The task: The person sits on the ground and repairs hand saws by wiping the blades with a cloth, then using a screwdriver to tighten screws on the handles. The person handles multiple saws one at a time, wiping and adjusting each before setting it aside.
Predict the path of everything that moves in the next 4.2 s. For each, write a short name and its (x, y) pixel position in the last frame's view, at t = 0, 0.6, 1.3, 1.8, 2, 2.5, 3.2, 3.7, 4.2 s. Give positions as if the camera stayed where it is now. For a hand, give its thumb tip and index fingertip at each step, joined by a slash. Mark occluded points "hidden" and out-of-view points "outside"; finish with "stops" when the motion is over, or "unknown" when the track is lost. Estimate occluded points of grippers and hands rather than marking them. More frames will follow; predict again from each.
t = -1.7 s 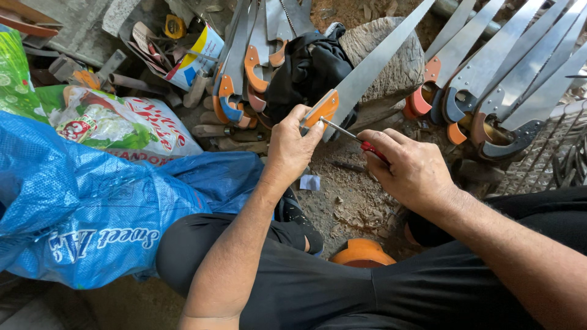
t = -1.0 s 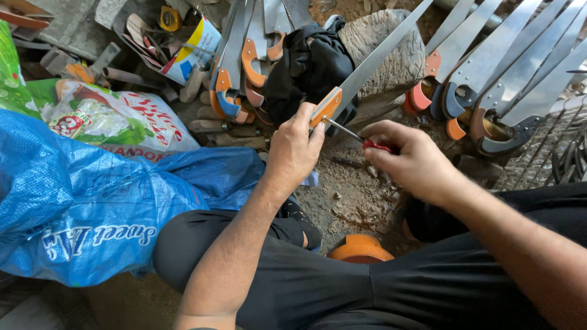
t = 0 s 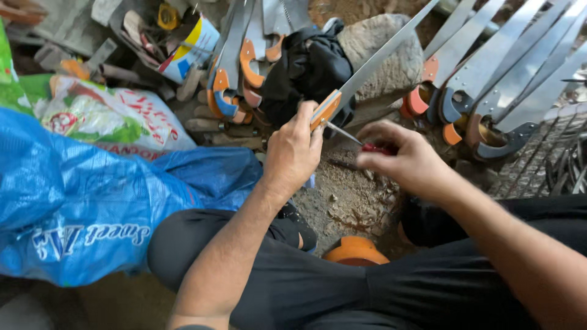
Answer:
red-handled screwdriver: (365, 146) (357, 145) (356, 144) (365, 145) (363, 146) (360, 140) (356, 133) (359, 136) (365, 138)
right hand: (364, 150)/(362, 137) (361, 147)/(357, 135) (359, 148)/(353, 133) (362, 141)/(356, 134) (359, 157)/(357, 139) (366, 156)/(349, 136) (364, 153)/(355, 132) (360, 143)/(355, 135) (367, 154)/(350, 134)

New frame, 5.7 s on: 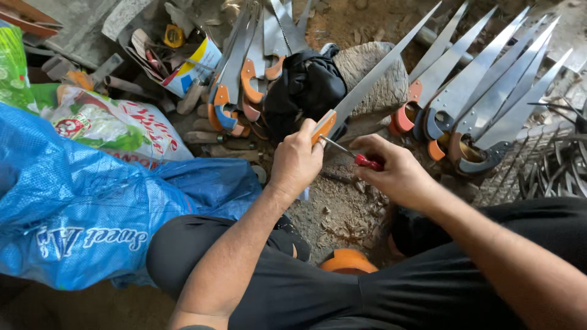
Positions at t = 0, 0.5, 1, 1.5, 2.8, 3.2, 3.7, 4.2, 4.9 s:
hand saw with orange and grey handle: (351, 99) (350, 98) (353, 101) (350, 101) (283, 76) (251, 64) (269, 40) (271, 50) (364, 98)
small thin metal scraping tool: (337, 180) (337, 180) (337, 180) (337, 180) (337, 180) (334, 173) (332, 166) (343, 157) (377, 128)
left hand: (324, 140)/(314, 133) (324, 140)/(315, 133) (325, 141)/(314, 134) (323, 142)/(316, 135) (263, 107)/(268, 96) (246, 108)/(245, 98) (252, 122)/(252, 96) (249, 106)/(264, 105) (334, 146)/(340, 125)
right hand: (357, 167)/(353, 147) (356, 165)/(348, 146) (364, 167)/(354, 148) (359, 163)/(355, 153) (361, 167)/(365, 167) (337, 178)/(330, 171) (340, 176)/(334, 164) (378, 157)/(369, 152) (372, 135)/(370, 120)

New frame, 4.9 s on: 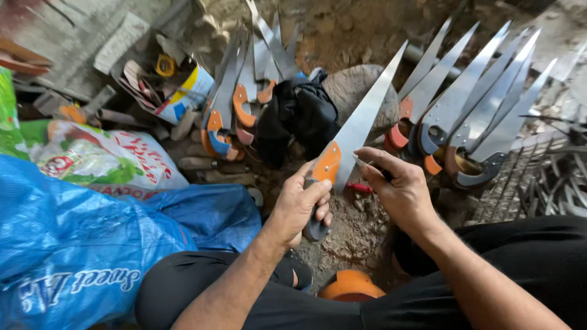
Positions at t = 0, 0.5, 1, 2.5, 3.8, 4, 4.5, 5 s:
small thin metal scraping tool: (369, 165) (357, 164) (354, 168) (354, 162) (351, 164) (359, 157) (331, 178) (327, 171)
left hand: (327, 184)/(332, 160) (325, 184)/(332, 166) (323, 184)/(330, 168) (326, 186)/(330, 174) (326, 189)/(332, 172) (329, 194)/(333, 165) (328, 202)/(333, 162) (328, 202)/(334, 167)
right hand: (365, 168)/(361, 154) (348, 170)/(345, 160) (347, 172)/(342, 158) (346, 170)/(340, 160) (348, 164)/(340, 154) (351, 155)/(349, 147) (337, 184)/(328, 174) (335, 184)/(326, 173)

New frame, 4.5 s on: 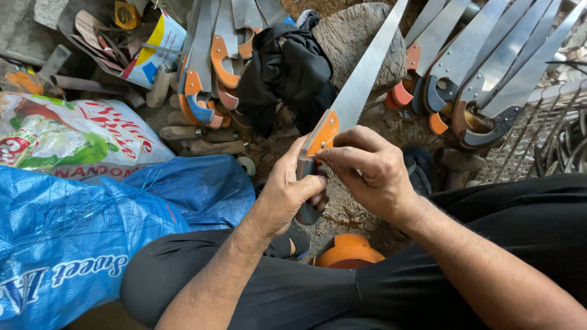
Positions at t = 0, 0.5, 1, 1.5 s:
small thin metal scraping tool: (324, 159) (320, 151) (322, 146) (321, 139)

